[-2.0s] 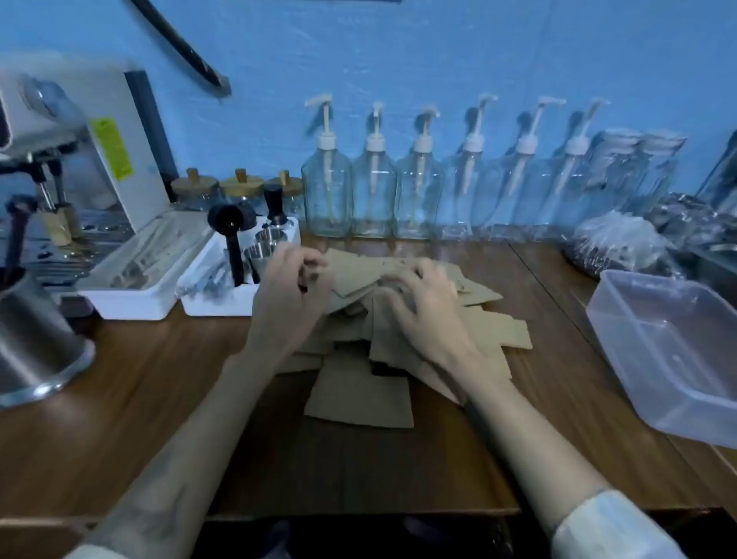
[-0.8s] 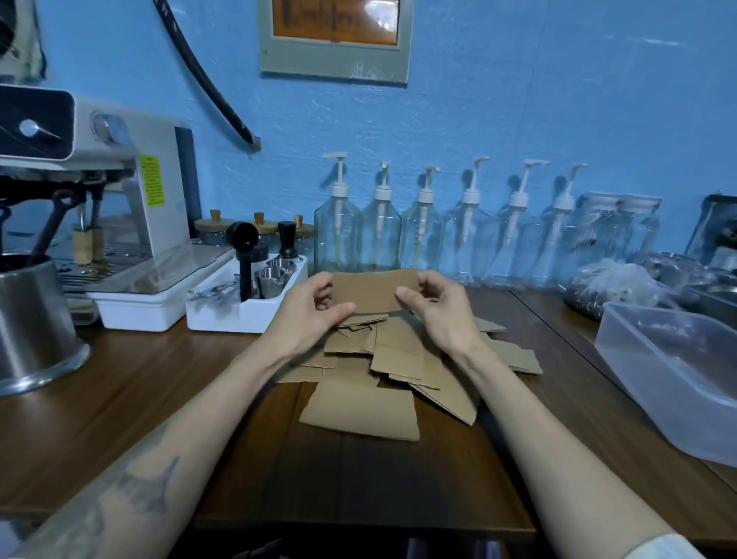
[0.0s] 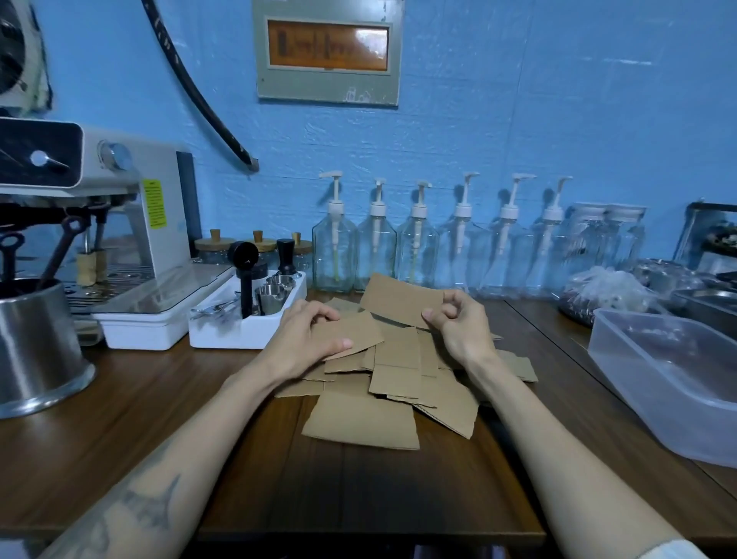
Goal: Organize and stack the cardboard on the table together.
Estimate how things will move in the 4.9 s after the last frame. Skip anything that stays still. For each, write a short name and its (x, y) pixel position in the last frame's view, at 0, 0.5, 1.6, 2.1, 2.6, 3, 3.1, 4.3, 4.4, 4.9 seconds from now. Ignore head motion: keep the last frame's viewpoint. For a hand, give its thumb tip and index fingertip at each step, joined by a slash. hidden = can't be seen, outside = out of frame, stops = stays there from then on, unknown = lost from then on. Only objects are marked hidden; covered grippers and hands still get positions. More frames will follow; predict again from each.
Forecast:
stack of brown cardboard sleeves: (403, 302) (409, 301) (410, 309) (411, 308) (412, 301) (415, 302) (410, 302) (388, 321) (388, 325) (405, 309)
brown cardboard sleeve: (350, 334) (341, 318) hidden hidden hidden hidden hidden hidden hidden hidden
brown cardboard sleeve: (396, 362) (396, 362) (396, 362) (398, 370) (378, 353) (364, 312) (353, 312) hidden hidden hidden
left hand: (349, 343)/(338, 318) (339, 318)/(326, 300) (380, 320)/(359, 291) (411, 365)/(404, 319) (368, 314)/(363, 314) (343, 292)/(333, 276) (344, 294)/(325, 270) (388, 321)/(382, 299) (388, 322)/(383, 303) (382, 324)/(373, 316)
right hand: (426, 311)/(432, 307) (425, 310)/(429, 301) (432, 316)/(434, 309) (431, 315)/(435, 307) (431, 312)/(435, 303) (429, 310)/(434, 301) (430, 311)/(433, 299) (416, 328)/(396, 300) (403, 325)/(398, 301) (427, 312)/(430, 296)

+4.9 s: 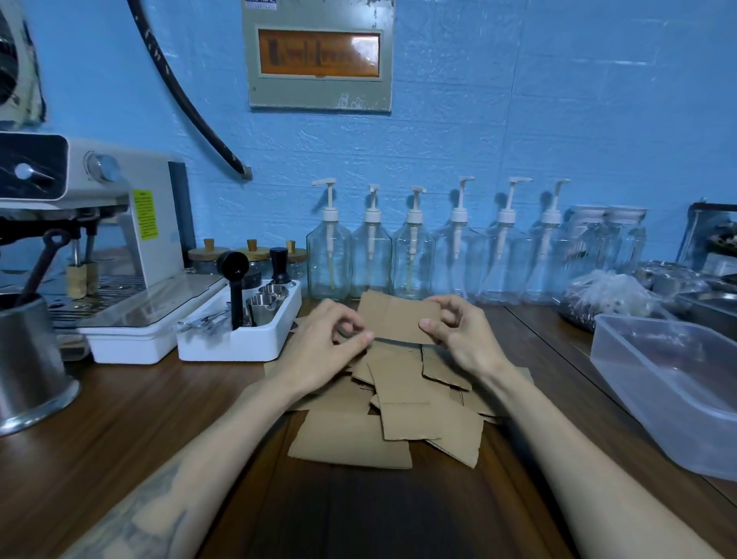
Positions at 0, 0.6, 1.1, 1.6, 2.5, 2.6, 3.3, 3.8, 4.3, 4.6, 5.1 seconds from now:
stack of brown cardboard sleeves: (398, 318) (391, 325) (400, 318) (403, 326) (379, 327) (383, 323) (397, 323) (390, 312) (381, 334) (380, 333) (403, 313)
brown cardboard sleeve: (405, 400) (404, 405) (361, 332) (360, 318) hidden hidden hidden hidden hidden hidden hidden
brown cardboard sleeve: (455, 430) (455, 430) (455, 430) (455, 430) (455, 430) (455, 430) (440, 417) (381, 333) hidden hidden hidden
left hand: (374, 335)/(365, 326) (414, 396)/(403, 360) (338, 311)/(327, 301) (363, 322)/(358, 296) (367, 326)/(361, 297) (366, 329)/(357, 292) (408, 423)/(398, 382) (358, 327)/(346, 319) (362, 326)/(364, 292) (364, 324)/(364, 304) (374, 339)/(369, 318)
right hand: (421, 321)/(423, 304) (411, 327)/(415, 310) (413, 324)/(416, 307) (413, 330)/(412, 307) (402, 331)/(396, 301) (408, 327)/(403, 297) (415, 331)/(414, 302) (425, 335)/(411, 305) (399, 340)/(394, 301) (402, 338)/(395, 310) (425, 322)/(422, 296)

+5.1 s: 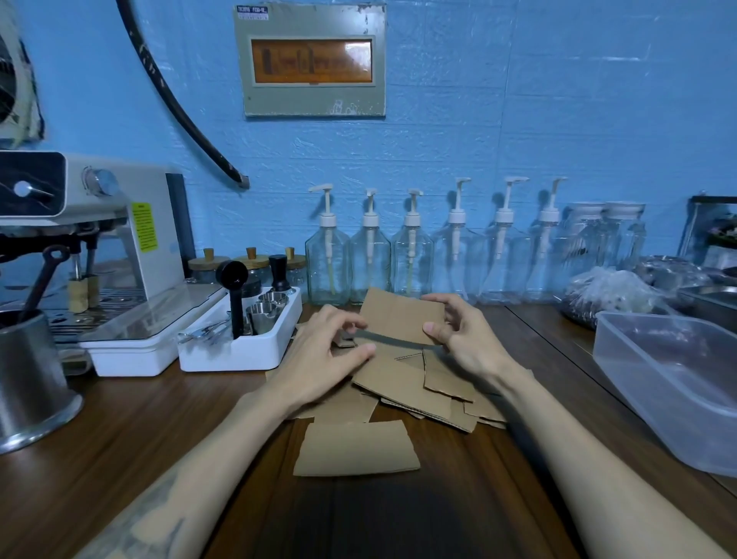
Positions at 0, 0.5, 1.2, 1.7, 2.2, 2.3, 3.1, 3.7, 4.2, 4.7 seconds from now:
stack of brown cardboard sleeves: (402, 317) (397, 326) (385, 315) (380, 343) (403, 317) (409, 318) (419, 324) (424, 300) (425, 307) (398, 323)
brown cardboard sleeve: (401, 384) (396, 394) (366, 341) hidden hidden hidden hidden hidden hidden hidden
brown cardboard sleeve: hidden hidden hidden hidden (445, 376) (445, 376) (436, 377) (401, 349) (378, 334) (392, 341)
left hand: (374, 345)/(368, 323) (388, 396)/(377, 367) (360, 331)/(341, 322) (374, 346)/(365, 316) (361, 330)/(346, 297) (363, 332)/(357, 309) (448, 395)/(409, 359) (376, 353)/(385, 327) (348, 340)/(349, 322) (375, 337)/(363, 283)
right hand: (424, 325)/(421, 300) (421, 331)/(415, 306) (418, 342)/(401, 305) (392, 342)/(389, 315) (426, 316)/(421, 292) (432, 321)/(427, 297) (436, 327)/(434, 303) (449, 309)/(448, 287) (448, 315)/(447, 293) (425, 344)/(412, 301)

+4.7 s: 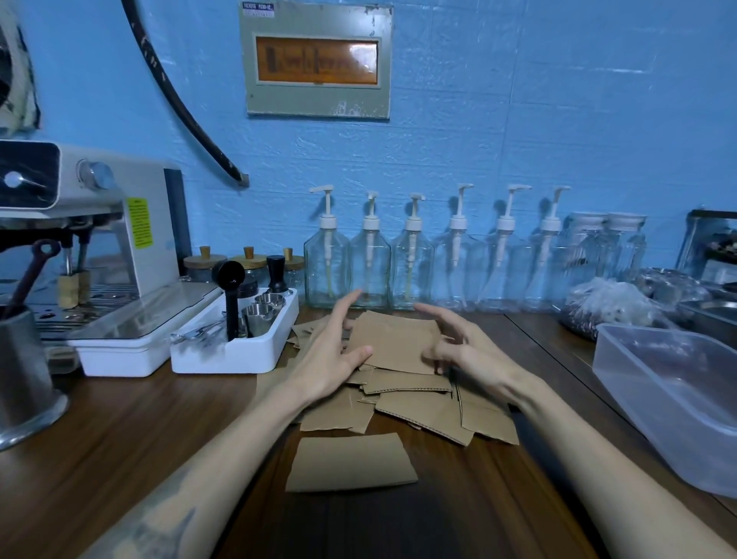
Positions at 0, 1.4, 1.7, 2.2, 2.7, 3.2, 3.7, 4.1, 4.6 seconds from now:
stack of brown cardboard sleeves: (397, 330) (426, 307) (431, 304) (417, 334) (395, 338) (390, 351) (417, 335) (414, 340) (423, 333)
brown cardboard sleeve: hidden (379, 344) (358, 318) (376, 359) (389, 351) hidden hidden hidden hidden
brown cardboard sleeve: (407, 383) (407, 383) (407, 383) (407, 383) (407, 383) (407, 383) (407, 383) (415, 394) (397, 344)
left hand: (374, 344)/(363, 287) (362, 363)/(352, 329) (340, 303)/(320, 279) (378, 370)/(388, 327) (394, 366)/(376, 295) (390, 361)/(384, 312) (377, 342)/(370, 326) (404, 412)/(395, 376) (371, 337)/(361, 308)
right hand: (425, 351)/(413, 307) (446, 319)/(451, 293) (451, 315)/(457, 290) (426, 342)/(424, 312) (436, 362)/(406, 329) (400, 356)/(396, 326) (432, 341)/(431, 315) (427, 346)/(427, 322) (431, 341)/(428, 318)

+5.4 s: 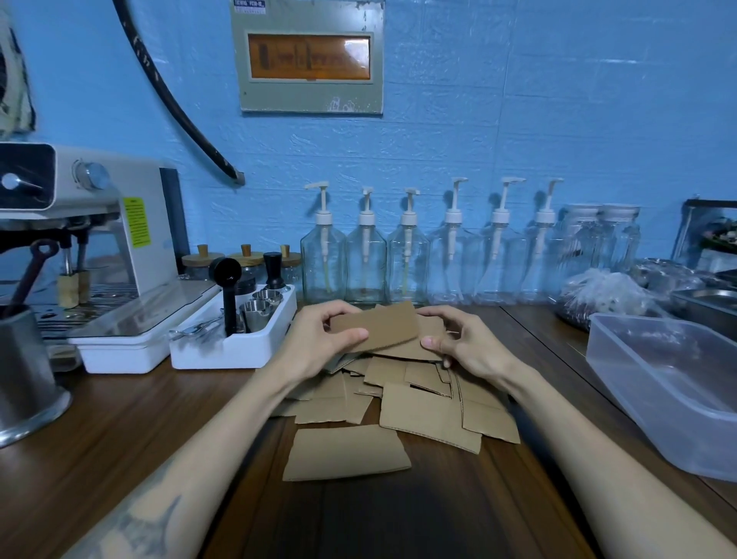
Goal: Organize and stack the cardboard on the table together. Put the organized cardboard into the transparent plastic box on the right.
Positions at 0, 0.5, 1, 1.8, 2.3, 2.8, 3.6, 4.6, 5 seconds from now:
stack of brown cardboard sleeves: (415, 340) (390, 337) (387, 344) (417, 341) (611, 319) outside (645, 376) (631, 371) (633, 371)
transparent plastic box: (671, 388) (671, 388) (671, 388) (671, 388) (671, 388) (671, 388) (615, 426) (667, 432) (677, 433)
brown cardboard sleeve: (374, 327) (385, 347) hidden hidden hidden hidden hidden hidden hidden
left hand: (367, 332)/(367, 319) (389, 349)/(369, 287) (384, 338)/(376, 304) (392, 347)/(377, 303) (532, 344)/(521, 316) (677, 370)/(679, 380) (582, 357)/(579, 354) (591, 352)/(583, 357) (572, 334)/(567, 342)
right hand: (422, 339)/(416, 313) (426, 355)/(402, 312) (395, 340)/(391, 313) (425, 331)/(425, 318) (599, 306)/(602, 295) outside (619, 361)/(626, 347) (613, 352)/(614, 337) (617, 355)/(617, 339)

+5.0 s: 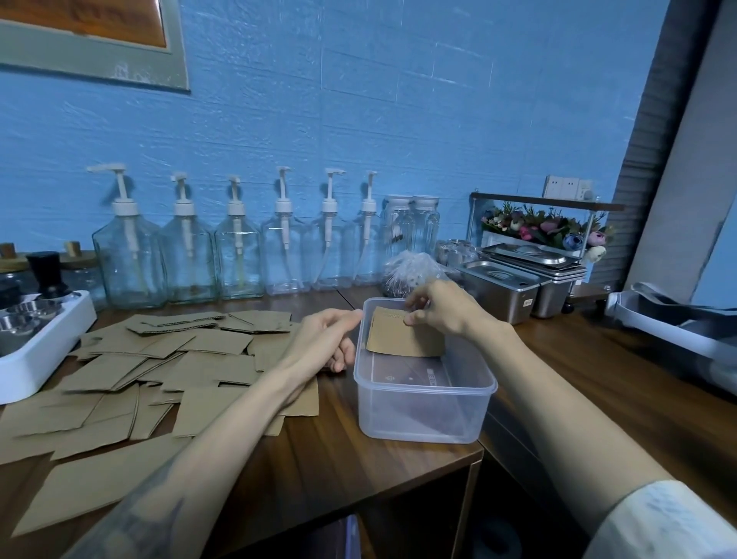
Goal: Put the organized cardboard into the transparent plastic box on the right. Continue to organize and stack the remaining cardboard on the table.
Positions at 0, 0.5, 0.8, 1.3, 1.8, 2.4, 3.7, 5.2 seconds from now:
stack of brown cardboard sleeves: (405, 333) (405, 334) (403, 334) (381, 341) stops
small stack of brown cardboard sleeves: (210, 410) (210, 410) (210, 410) (210, 410) (210, 410) (209, 426) (140, 347) (197, 336)
left hand: (359, 309)/(362, 316) (354, 309)/(357, 314) (331, 300)/(331, 295) (221, 315)/(215, 296) (195, 387)/(193, 362) (202, 424)/(201, 396) (134, 353)/(125, 324) (239, 396)/(227, 364)
right hand: (404, 321)/(407, 308) (404, 319)/(405, 308) (395, 309)/(399, 291) (288, 291)/(296, 273) (227, 369)/(237, 353) (234, 359)/(238, 346) (217, 305)/(195, 313) (234, 345)/(246, 329)

